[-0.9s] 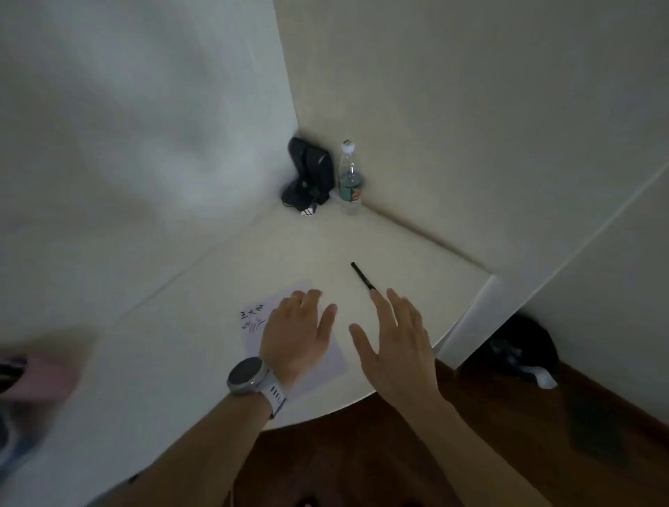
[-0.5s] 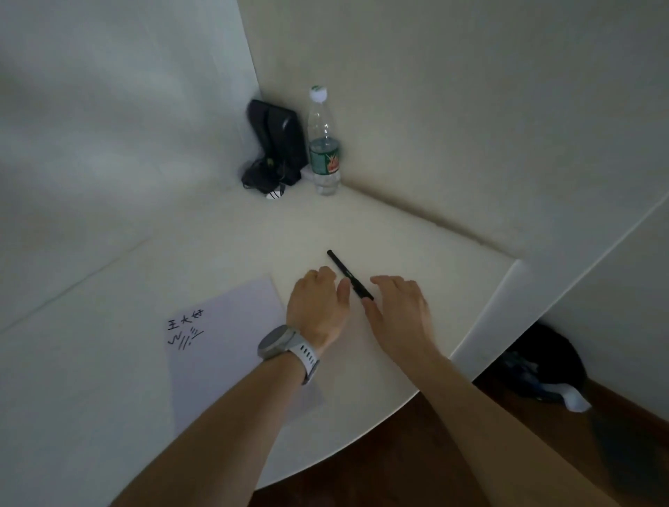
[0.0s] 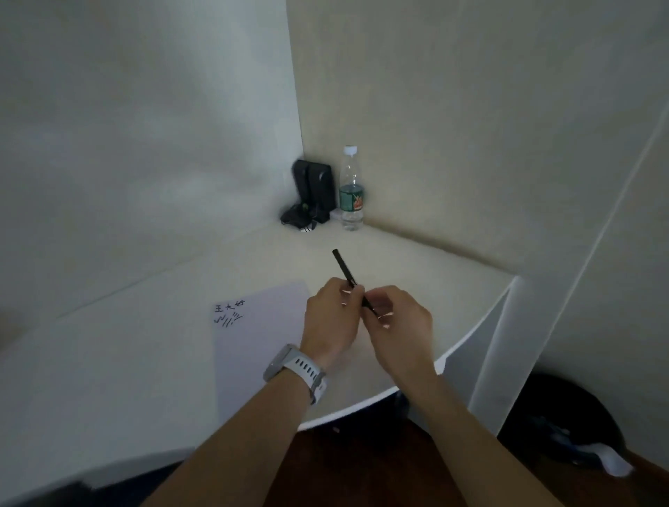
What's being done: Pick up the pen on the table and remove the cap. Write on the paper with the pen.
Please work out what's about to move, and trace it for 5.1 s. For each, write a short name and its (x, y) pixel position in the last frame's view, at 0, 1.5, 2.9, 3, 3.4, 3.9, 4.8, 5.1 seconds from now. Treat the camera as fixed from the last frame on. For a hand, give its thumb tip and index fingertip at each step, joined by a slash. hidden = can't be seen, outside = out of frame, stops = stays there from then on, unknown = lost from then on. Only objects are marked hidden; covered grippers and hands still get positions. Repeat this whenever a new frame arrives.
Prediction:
black marker pen: (349, 277) (285, 276) (287, 279) stops
black pen cap: (367, 303) (207, 290) (221, 288) stops
left hand: (357, 285)/(356, 291) (212, 291)/(194, 311) (213, 302)/(204, 304) stops
right hand: (365, 309)/(362, 303) (256, 282)/(251, 285) (259, 288)/(256, 286) stops

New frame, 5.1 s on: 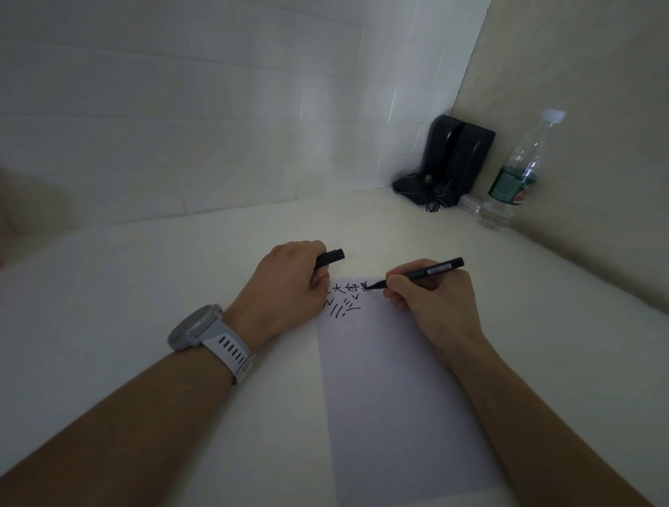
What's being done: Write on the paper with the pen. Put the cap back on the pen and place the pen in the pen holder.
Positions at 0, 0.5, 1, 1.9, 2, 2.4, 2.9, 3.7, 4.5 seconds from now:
black marker pen: (415, 275) (425, 271) (427, 257) (408, 257) (409, 257) (408, 262) (397, 171) outside outside
black pen cap: (329, 257) (329, 257) (341, 260) (349, 257) (349, 258) (349, 264) (304, 195) outside hidden
left hand: (318, 270)/(314, 276) (317, 272)/(312, 276) (332, 264)/(330, 275) (359, 254)/(352, 271) (360, 257)/(358, 270) (360, 266)/(363, 267) (312, 201)/(313, 186) outside outside
right hand: (393, 279)/(386, 275) (402, 273)/(395, 270) (414, 260)/(406, 257) (392, 256)/(377, 257) (396, 259)/(378, 258) (396, 265)/(379, 263) (381, 195)/(401, 162) outside outside

